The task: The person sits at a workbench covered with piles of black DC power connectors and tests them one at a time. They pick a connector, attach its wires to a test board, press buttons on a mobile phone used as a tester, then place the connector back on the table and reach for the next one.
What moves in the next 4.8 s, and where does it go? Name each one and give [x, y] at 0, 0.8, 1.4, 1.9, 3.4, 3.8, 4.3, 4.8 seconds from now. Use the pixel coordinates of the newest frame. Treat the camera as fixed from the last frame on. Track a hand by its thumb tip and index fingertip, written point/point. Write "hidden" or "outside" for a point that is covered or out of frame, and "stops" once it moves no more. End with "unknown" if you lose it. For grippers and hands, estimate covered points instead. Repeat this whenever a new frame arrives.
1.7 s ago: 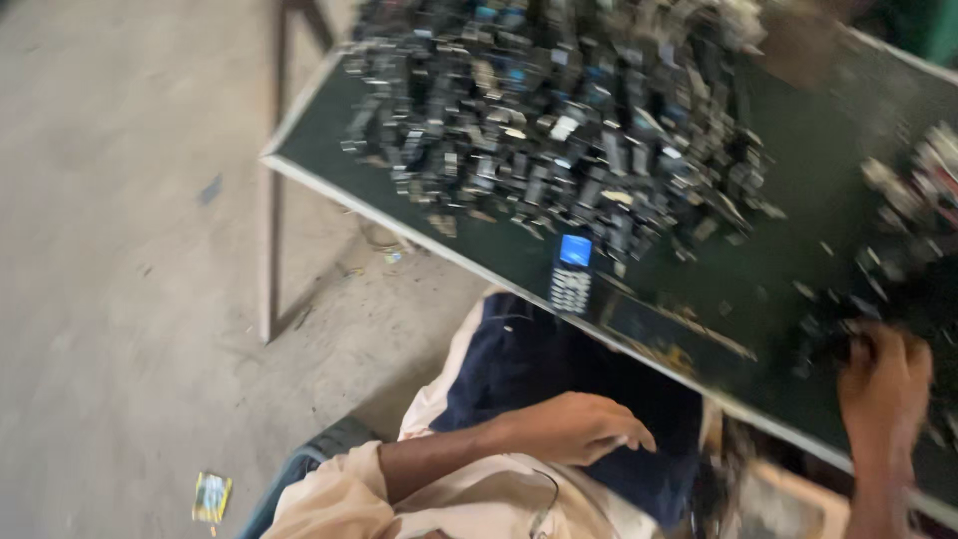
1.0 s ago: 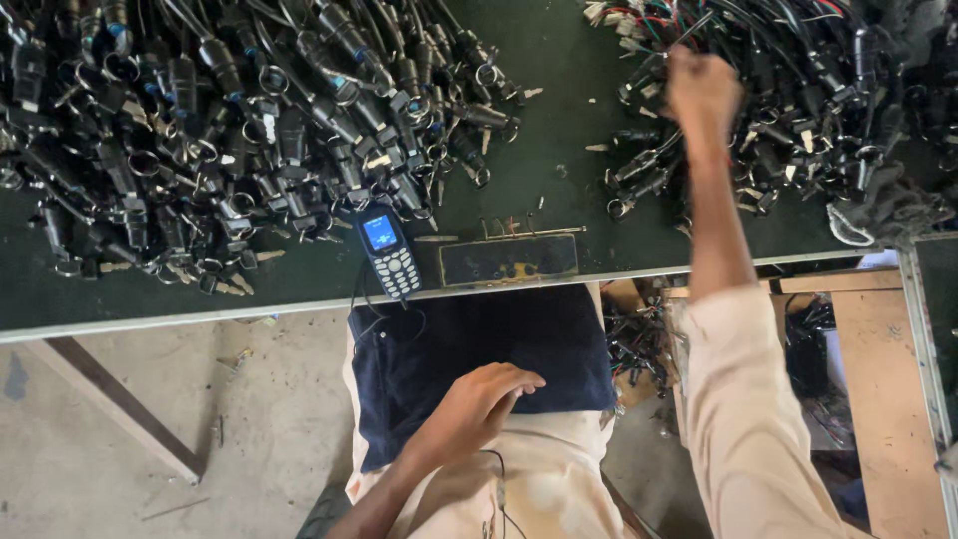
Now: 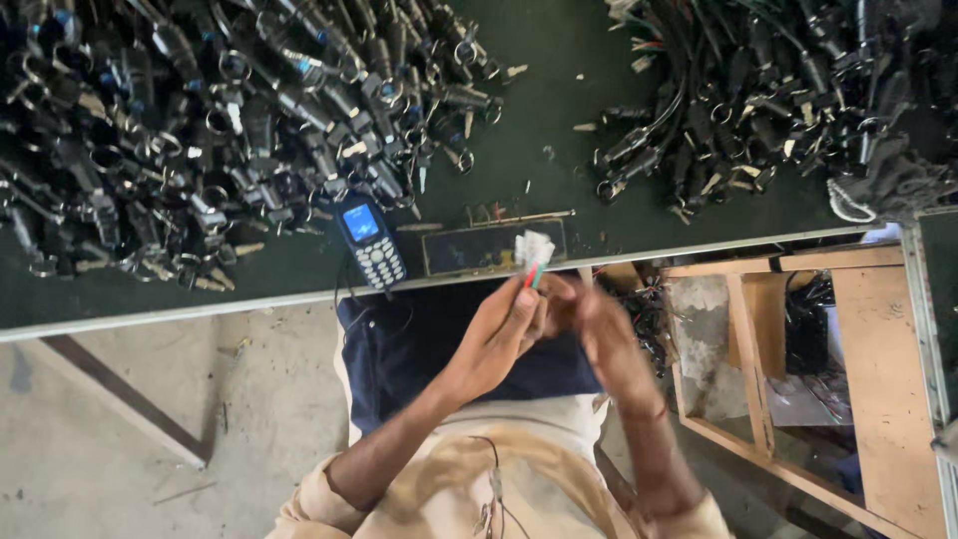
black key switch with wire leads: [536, 281] [497, 319] [528, 349] [536, 338] [508, 320] [511, 318] stops
left hand: [531, 290]/[563, 294] [502, 319]/[520, 321] [516, 335]/[528, 357] [529, 345]/[533, 353] [507, 306]/[499, 314] [507, 301]/[497, 306] [505, 302]/[493, 311] [502, 300]/[496, 300]
right hand: [575, 314]/[543, 296] [574, 301]/[554, 296] [553, 343]/[541, 324] [547, 316]/[531, 308] [549, 300]/[538, 293] [542, 299]/[537, 325] [531, 294]/[524, 316] [530, 282]/[520, 305]

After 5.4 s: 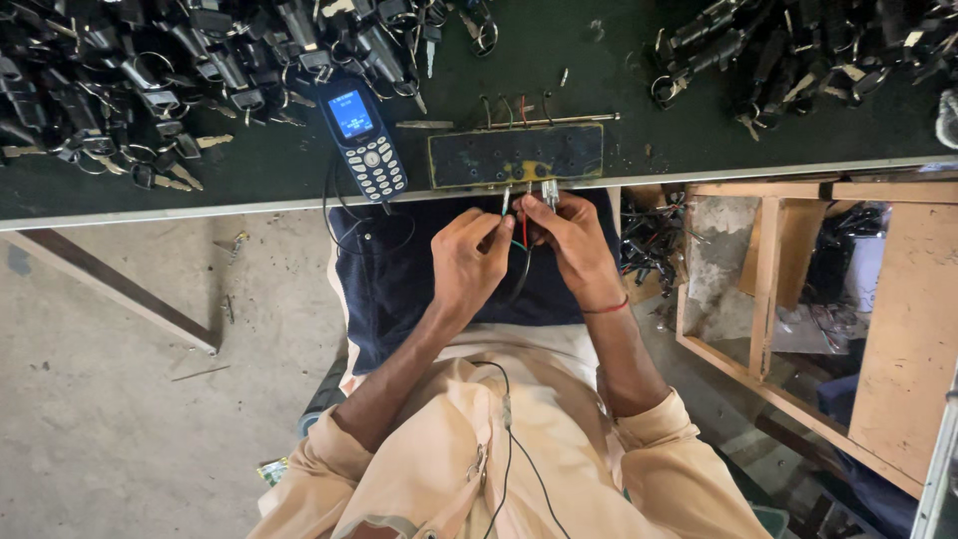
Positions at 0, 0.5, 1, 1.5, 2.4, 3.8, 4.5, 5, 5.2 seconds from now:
black key switch with wire leads: [524, 252] [523, 252] [519, 254] [519, 250] [580, 292] [548, 278] [559, 279] [677, 89] hidden
black-headed keys on a ring: hidden hidden hidden hidden [615, 290] [630, 252] [594, 265] hidden hidden
left hand: [509, 219]/[500, 232] [512, 212]/[502, 228] [497, 212]/[486, 235] [501, 202]/[501, 222] [590, 319]/[583, 275] [571, 300]/[560, 263] [573, 315]/[569, 294] [608, 200]/[650, 154] [485, 41]/outside
right hand: [531, 202]/[522, 206] [531, 201]/[521, 208] [530, 199]/[521, 206] [527, 267]/[507, 245] [613, 302]/[591, 277] [634, 246]/[643, 220] [593, 280]/[578, 250] [896, 195]/[913, 164] [805, 198]/[812, 164]

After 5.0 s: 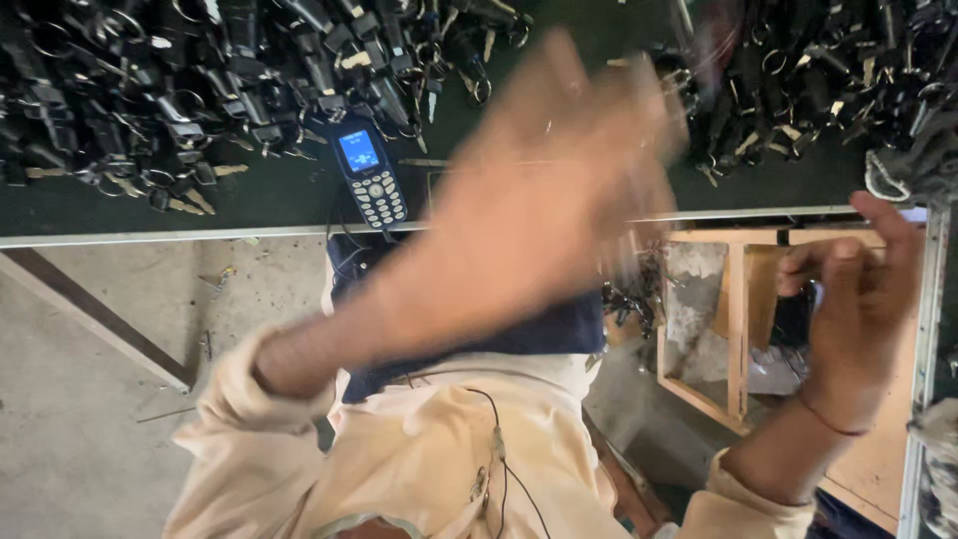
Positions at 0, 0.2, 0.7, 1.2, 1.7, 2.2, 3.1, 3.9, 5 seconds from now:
black key switch with wire leads: hidden hidden [714, 46] [523, 241] [534, 275] [515, 281] [494, 293] [505, 281] [511, 266]
left hand: [589, 227]/[624, 188] [483, 92]/[516, 39] [525, 317]/[542, 300] [518, 214]/[533, 187] [535, 274]/[546, 304] [518, 280]/[520, 274] [506, 270]/[511, 272] [508, 250]/[508, 252] [506, 252]/[505, 237]
right hand: [835, 234]/[847, 208] [760, 236]/[764, 207] [694, 38]/[737, 36] [517, 284]/[520, 284] [555, 250]/[532, 238] [555, 254]/[531, 254] [548, 281]/[535, 256] [550, 263]/[536, 254] [532, 239]/[523, 258]

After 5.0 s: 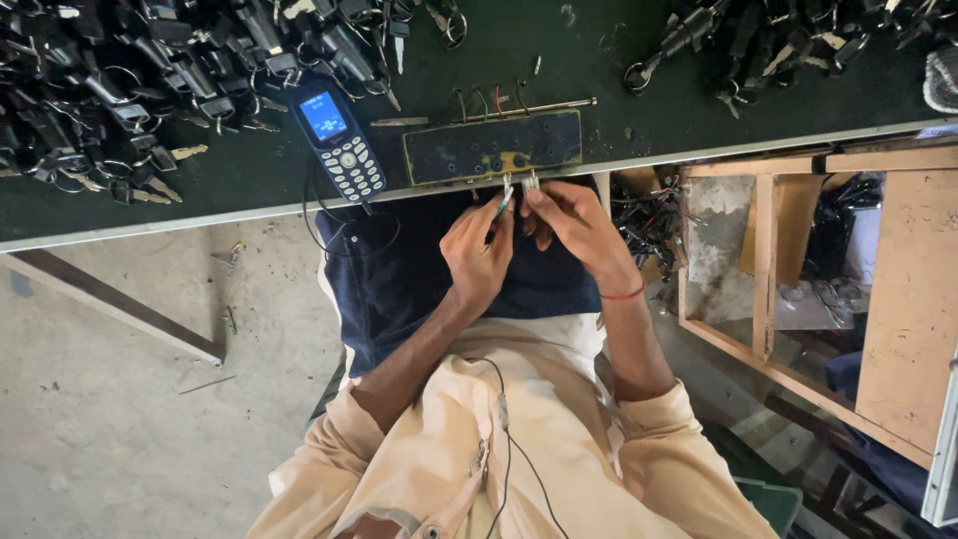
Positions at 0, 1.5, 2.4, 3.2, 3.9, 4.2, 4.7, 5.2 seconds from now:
black key switch with wire leads: [513, 225] [510, 238] [502, 237] [505, 233] [562, 288] [567, 295] [553, 262] [552, 261]
black-headed keys on a ring: hidden hidden hidden hidden [598, 284] [609, 291] [811, 233] [642, 221]
left hand: [507, 210]/[504, 194] [499, 207]/[495, 215] [486, 198]/[490, 213] [489, 190]/[509, 207] [559, 311]/[580, 272] [563, 303]/[568, 270] [575, 288]/[578, 256] [567, 284]/[567, 242]
right hand: [534, 193]/[526, 215] [521, 190]/[514, 192] [517, 189]/[512, 194] [502, 243]/[488, 230] [576, 301]/[569, 268] [594, 302]/[583, 292] [732, 257]/[743, 228] [626, 228]/[659, 167]

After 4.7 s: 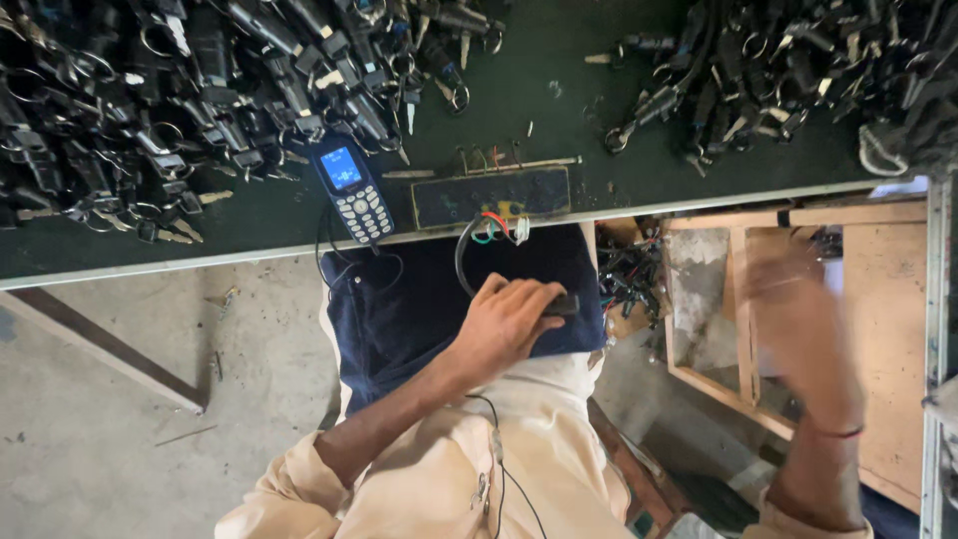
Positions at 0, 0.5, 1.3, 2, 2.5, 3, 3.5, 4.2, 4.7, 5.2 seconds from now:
black key switch with wire leads: [545, 304] [545, 302] [537, 302] [611, 94] hidden hidden hidden hidden hidden hidden
black key switch with wire leads: hidden hidden hidden hidden hidden hidden [511, 230] [526, 276] [478, 274] [525, 292]
black-headed keys on a ring: [778, 277] [626, 264] [595, 277] hidden hidden hidden hidden hidden hidden hidden
left hand: [566, 328]/[568, 298] [559, 324]/[558, 284] [545, 323]/[559, 289] [537, 149]/[583, 102] [456, 222]/[493, 181] [519, 327]/[538, 291] [522, 249]/[530, 238] [520, 297]/[520, 292] [474, 278]/[485, 279] [515, 293]/[519, 311]
right hand: [710, 299]/[718, 273] [611, 270]/[638, 216] [580, 285]/[581, 253] [761, 254]/[749, 235] [821, 39]/[809, 48] outside [559, 278]/[549, 262] [556, 233]/[531, 233] [541, 256]/[528, 251] [548, 260]/[527, 257]

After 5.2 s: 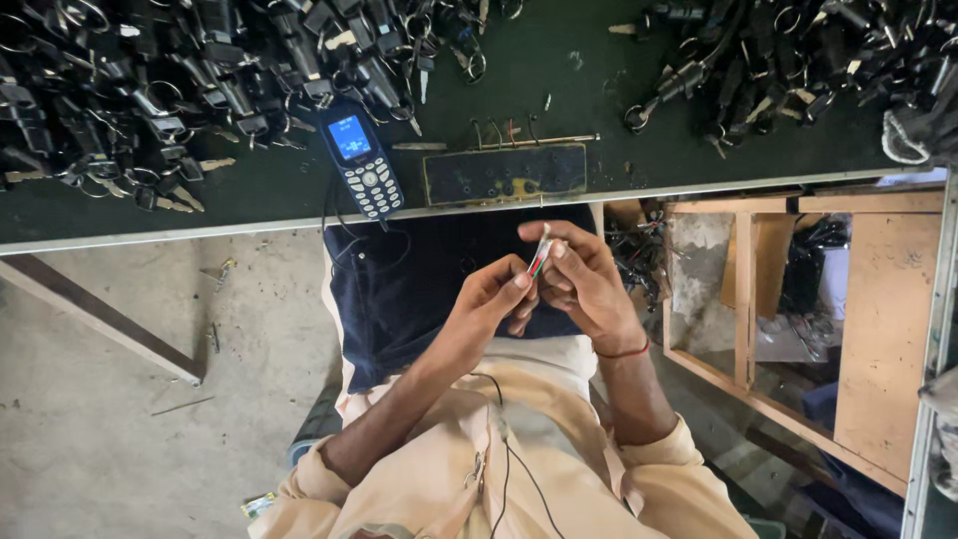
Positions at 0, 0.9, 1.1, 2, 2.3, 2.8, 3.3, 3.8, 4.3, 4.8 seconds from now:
black key switch with wire leads: [533, 273] [524, 286] [526, 284] [517, 298] [528, 299] [520, 280] [501, 274] [509, 263] [514, 256] [515, 256]
left hand: [524, 273]/[527, 291] [525, 278]/[520, 260] [526, 278]/[521, 256] [523, 275]/[515, 271] [522, 276]/[524, 255] [516, 260]/[531, 226] [511, 252]/[511, 254] [513, 238]/[513, 253] [518, 233]/[518, 240] [517, 230]/[517, 237]
right hand: [558, 241]/[537, 236] [546, 257]/[544, 225] [539, 257]/[533, 229] [526, 273]/[520, 246] [537, 252]/[540, 250] [538, 260]/[530, 245] [555, 257]/[546, 234] [564, 246]/[549, 240] [538, 219]/[528, 242] [540, 222]/[530, 244]

